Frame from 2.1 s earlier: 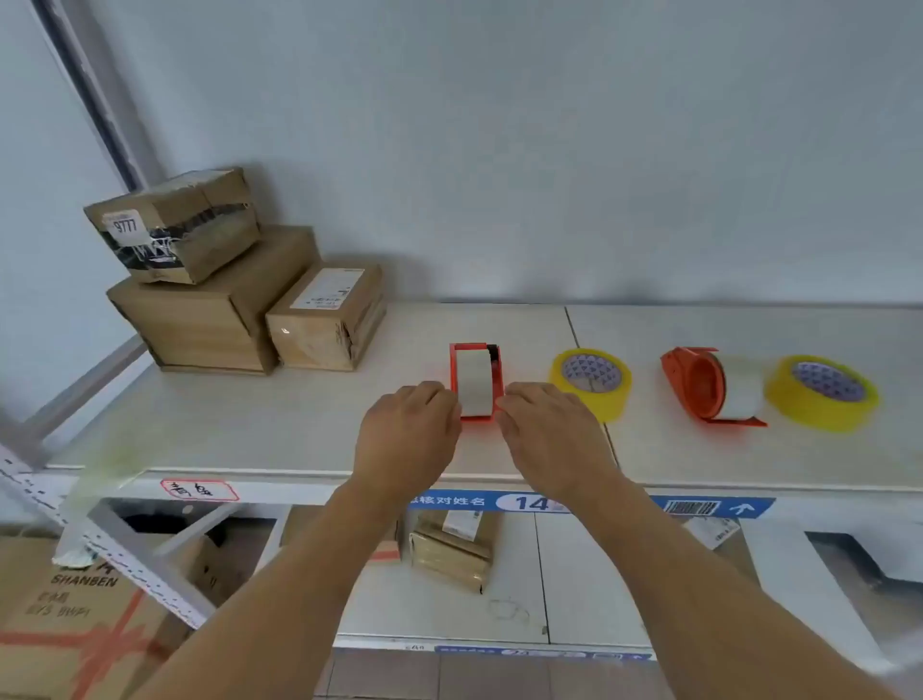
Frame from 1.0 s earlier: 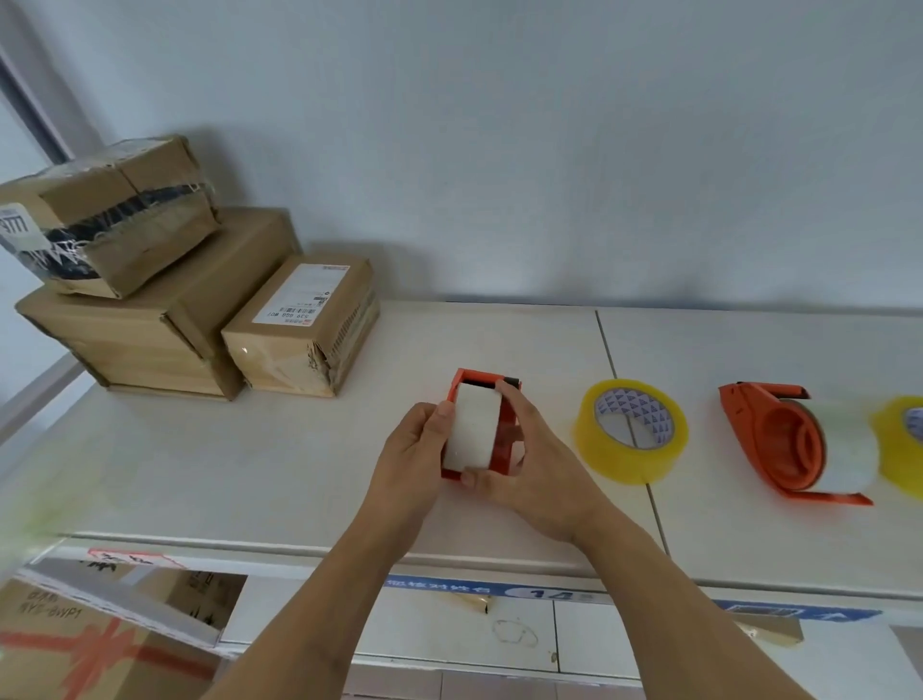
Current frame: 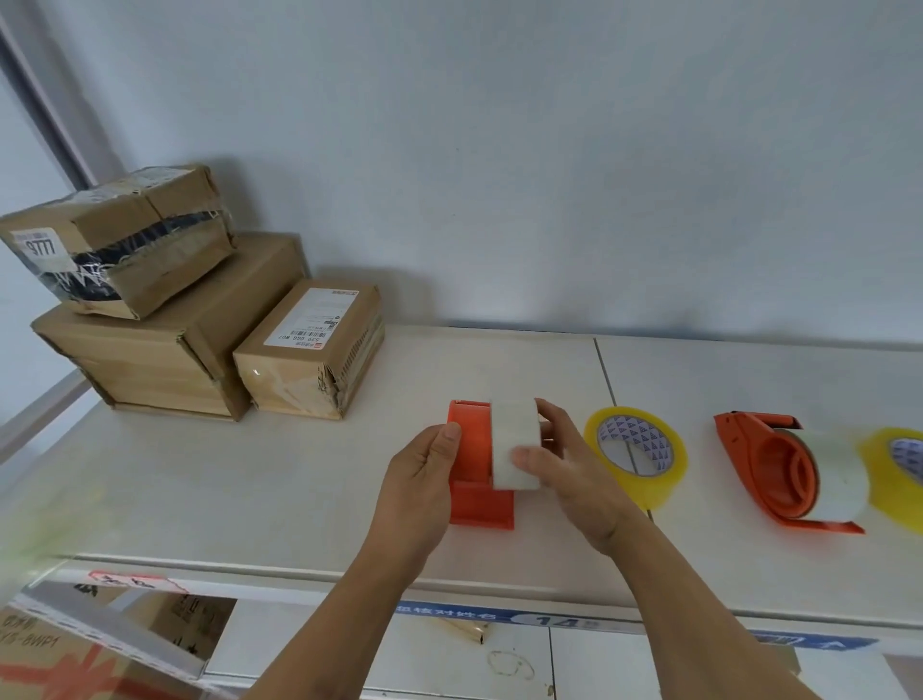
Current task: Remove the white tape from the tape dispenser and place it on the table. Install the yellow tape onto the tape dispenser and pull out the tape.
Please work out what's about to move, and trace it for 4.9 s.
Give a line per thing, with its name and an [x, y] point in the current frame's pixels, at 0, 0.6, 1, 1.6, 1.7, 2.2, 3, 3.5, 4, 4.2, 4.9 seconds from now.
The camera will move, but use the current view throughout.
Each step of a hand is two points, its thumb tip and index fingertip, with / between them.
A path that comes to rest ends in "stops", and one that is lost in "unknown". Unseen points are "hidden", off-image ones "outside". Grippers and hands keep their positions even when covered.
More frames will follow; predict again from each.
orange tape dispenser: [475, 465] [482, 459] [485, 452] [494, 459] [497, 459] [496, 465] [514, 479] [513, 474] [516, 479] [518, 480] [526, 489]
white tape roll: [515, 445] [508, 351] [500, 362] [507, 363] stops
yellow tape roll: [636, 453] [636, 453] [636, 453] [631, 443] [625, 441] [541, 456] [504, 474] [505, 475] [501, 484] [501, 484] [502, 496]
left hand: [447, 421]/[475, 448] [446, 432]/[482, 449] [451, 431]/[485, 448] [461, 437]/[494, 454] [463, 435]/[499, 453] [468, 434]/[500, 453] [513, 448]/[511, 438] [511, 459]/[507, 456] [502, 467]/[506, 468] [505, 462]/[504, 465] [512, 443]/[516, 469]
right hand: [508, 451]/[514, 402] [487, 364]/[522, 329] [487, 350]/[526, 326] [589, 466]/[605, 440] [594, 456]/[603, 441] [555, 448]/[538, 442] [531, 430]/[535, 403] [526, 391]/[527, 414] [538, 430]/[545, 443] [543, 440]/[547, 446] [521, 406]/[529, 420]

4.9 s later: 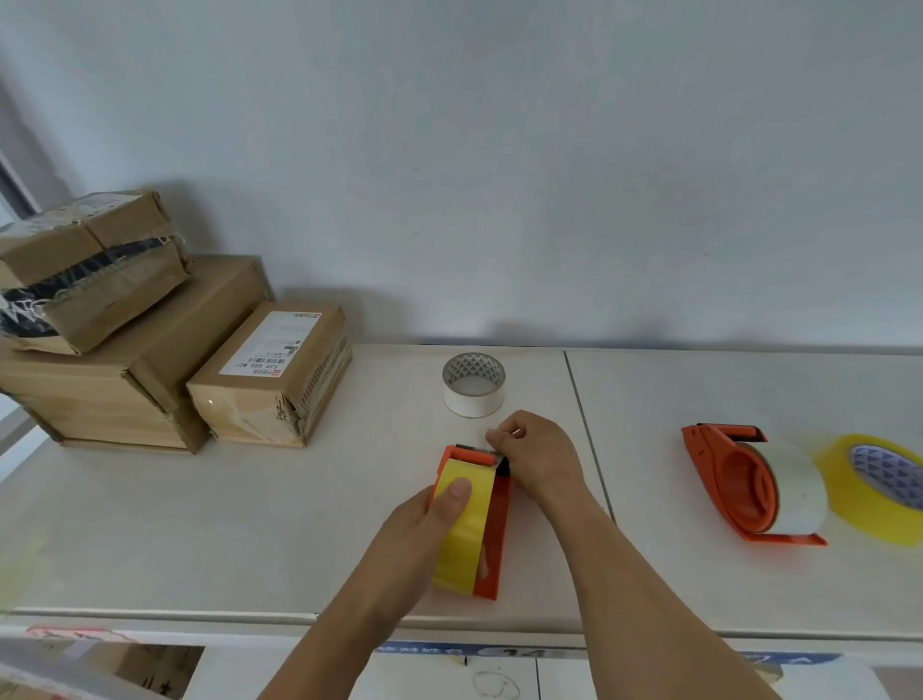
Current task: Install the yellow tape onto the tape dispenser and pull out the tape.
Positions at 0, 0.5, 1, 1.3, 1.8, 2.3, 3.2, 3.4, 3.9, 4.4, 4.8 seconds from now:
orange tape dispenser: [485, 520] [484, 518] [483, 520] [485, 519] [483, 522] [482, 524] [482, 515] [471, 488] [488, 448] [481, 433] [480, 427]
yellow tape roll: [463, 525] [459, 525] [453, 524] [452, 527] [445, 527] [446, 531] [436, 539] [415, 523] [437, 491] [436, 483] [435, 483]
left hand: [471, 471]/[479, 496] [485, 479]/[481, 496] [477, 489]/[479, 514] [478, 494]/[480, 520] [482, 484]/[488, 521] [474, 470]/[486, 519] [473, 516]/[470, 517] [447, 492]/[447, 506] [448, 455]/[457, 473] [436, 445]/[454, 457] [396, 450]/[426, 451]
right hand: [488, 427]/[496, 441] [488, 408]/[492, 422] [503, 407]/[507, 419] [513, 417]/[508, 426] [509, 401]/[512, 406] [525, 390]/[524, 397] [523, 403]/[525, 397] [533, 430]/[523, 408] [486, 453]/[456, 454] [514, 449]/[456, 441] [457, 498]/[464, 440]

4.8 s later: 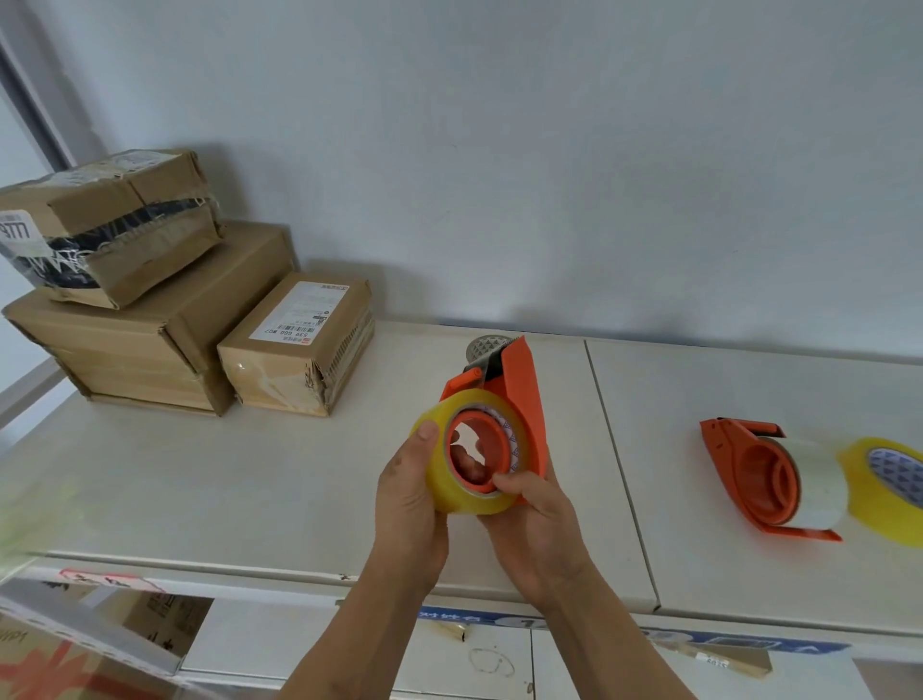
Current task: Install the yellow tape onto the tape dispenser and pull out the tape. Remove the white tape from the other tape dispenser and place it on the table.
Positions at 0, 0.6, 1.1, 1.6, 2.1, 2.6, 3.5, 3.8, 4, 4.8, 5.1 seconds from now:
orange tape dispenser: [512, 404] [457, 412] [441, 439] [436, 442] [440, 448] [449, 456] [482, 477] [485, 461] [519, 461] stops
yellow tape roll: [476, 452] [486, 459] [501, 476] [496, 470] [503, 479] [517, 488] [548, 515] [546, 505] [552, 506] [557, 495] [557, 495]
orange tape dispenser: [756, 476] [756, 476] [756, 476] [756, 476] [756, 476] [756, 476] [756, 476] [756, 476] [756, 476] [809, 498] [784, 478]
white tape roll: [815, 483] [815, 483] [815, 483] [815, 483] [815, 483] [815, 483] [815, 483] [815, 483] [815, 483] [846, 505] [827, 486]
left hand: [432, 420]/[457, 424] [416, 446]/[434, 479] [449, 480]/[442, 507] [420, 481]/[418, 471] [411, 469]/[406, 458] [418, 465]/[411, 459] [430, 442]/[425, 440] [445, 440]/[436, 436] [495, 445]/[485, 442] [801, 482]/[753, 469] [833, 476]/[813, 482]
right hand: [486, 472]/[491, 417] [480, 417]/[463, 345] [421, 446]/[426, 403] [424, 455]/[421, 417] [432, 470]/[422, 419] [453, 480]/[435, 431] [483, 502]/[465, 444] [465, 485]/[478, 416] [527, 450]/[532, 443] [826, 415]/[789, 388] [847, 433]/[812, 413]

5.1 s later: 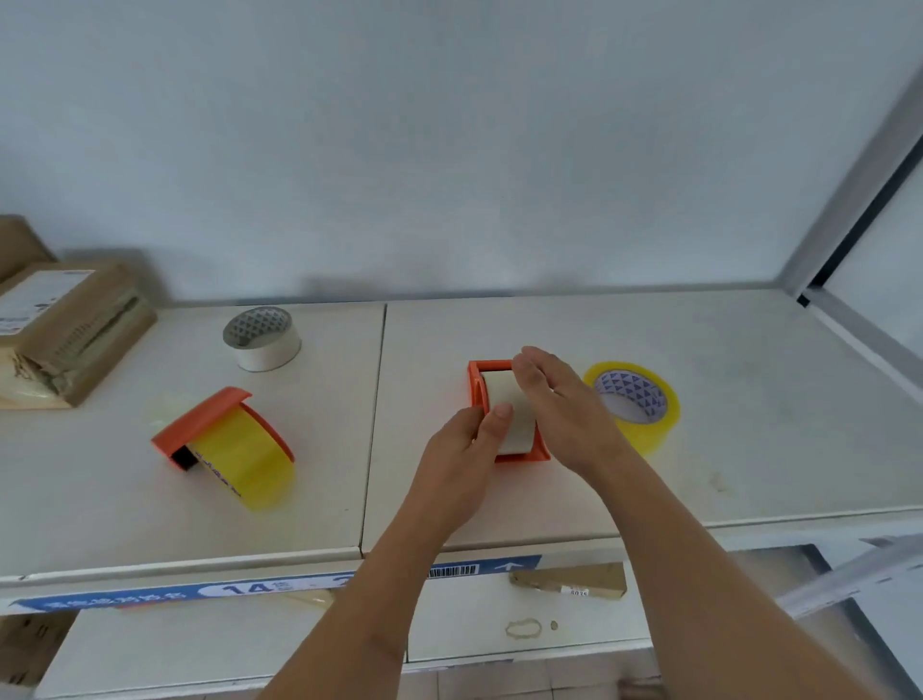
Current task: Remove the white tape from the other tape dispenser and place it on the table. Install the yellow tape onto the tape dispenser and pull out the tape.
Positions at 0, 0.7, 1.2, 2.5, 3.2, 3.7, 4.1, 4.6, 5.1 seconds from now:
orange tape dispenser: [495, 408] [501, 412] [499, 432] [494, 411] [495, 411] [497, 407] [497, 405] [497, 425] [516, 414]
white tape roll: [509, 410] [497, 414] [499, 397] [505, 311] [501, 320] stops
yellow tape roll: [630, 404] [630, 404] [630, 404] [630, 404] [630, 404] [591, 381] [550, 386] [513, 395] [509, 408]
left hand: [499, 399]/[510, 408] [485, 389]/[516, 394] [477, 368]/[517, 370] [459, 354]/[507, 376] [462, 363]/[508, 388] [467, 362]/[510, 382] [474, 359]/[507, 371] [485, 359]/[519, 370] [494, 356]/[514, 368]
right hand: [517, 356]/[521, 343] [525, 396]/[525, 358] [491, 444]/[511, 350] [488, 330]/[518, 285] [558, 354]/[584, 348] [590, 365]/[594, 375] [574, 360]/[553, 369] [538, 368]/[533, 351] [508, 342]/[507, 333]

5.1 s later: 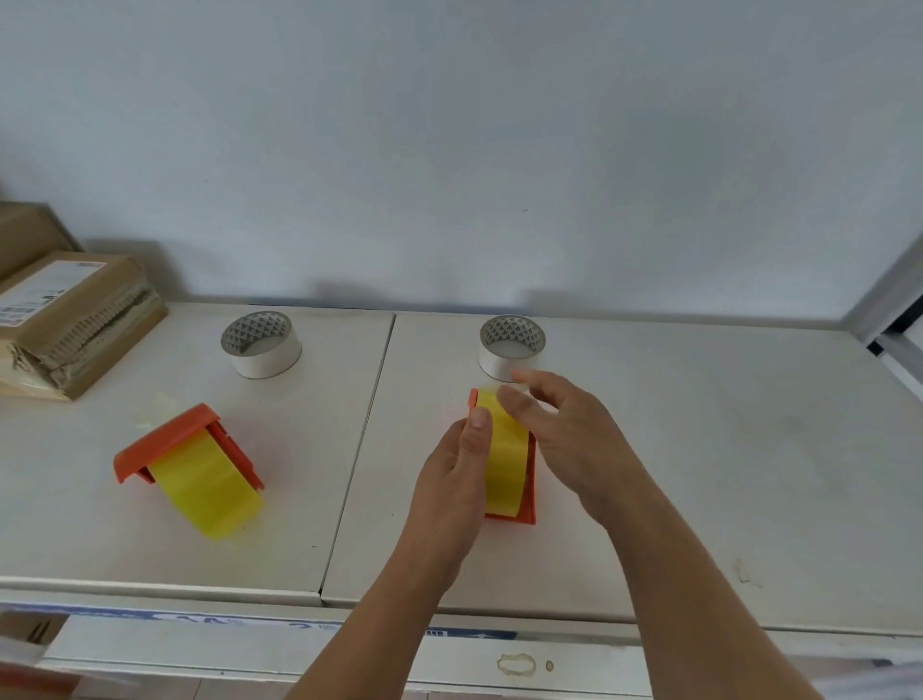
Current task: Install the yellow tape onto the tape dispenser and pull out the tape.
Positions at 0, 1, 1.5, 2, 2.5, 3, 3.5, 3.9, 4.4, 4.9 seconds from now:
orange tape dispenser: [509, 462] [508, 457] [510, 458] [510, 459] [505, 462] [509, 462] [517, 464] [514, 431] [519, 406] [509, 386]
yellow tape roll: [503, 453] [498, 442] [497, 442] [493, 447] [480, 453] [475, 467] [466, 468] [454, 449] [466, 439] [455, 429]
left hand: [476, 408]/[507, 415] [520, 419]/[513, 433] [517, 434]/[513, 443] [522, 437]/[518, 453] [511, 404]/[523, 462] [505, 455]/[512, 467] [516, 456]/[507, 462] [492, 444]/[485, 433] [485, 420]/[483, 408] [473, 407]/[487, 411]
right hand: [503, 384]/[508, 369] [530, 407]/[536, 411] [524, 367]/[527, 386] [532, 356]/[529, 375] [545, 352]/[543, 372] [551, 344]/[544, 362] [564, 347]/[561, 363] [553, 392]/[545, 383] [513, 413]/[484, 412] [538, 411]/[484, 400]

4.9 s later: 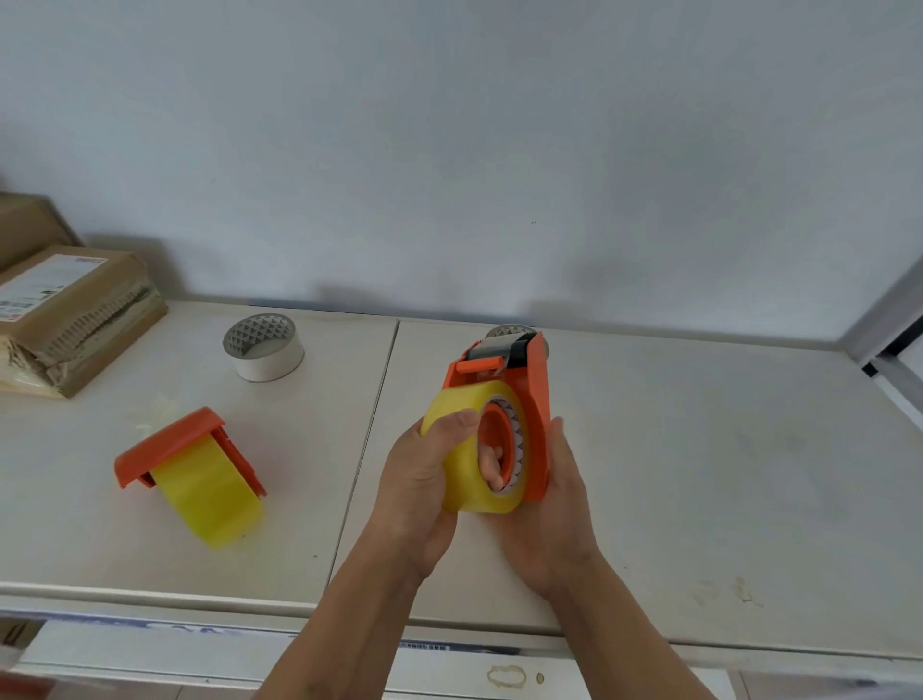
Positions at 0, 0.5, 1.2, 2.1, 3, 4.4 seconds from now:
orange tape dispenser: [519, 398] [535, 388] [466, 432] [462, 448] [500, 476] [504, 484]
yellow tape roll: [477, 446] [512, 442] [520, 479] [533, 488] [577, 524] [586, 526]
left hand: [485, 420]/[497, 423] [453, 421]/[469, 430] [365, 418]/[391, 425] [363, 398]/[384, 398] [395, 401]/[415, 409] [416, 403]/[433, 405]
right hand: [546, 425]/[491, 411] [538, 461]/[526, 404] [464, 447]/[465, 371] [451, 463]/[443, 410] [493, 494]/[485, 437] [496, 497]/[482, 447]

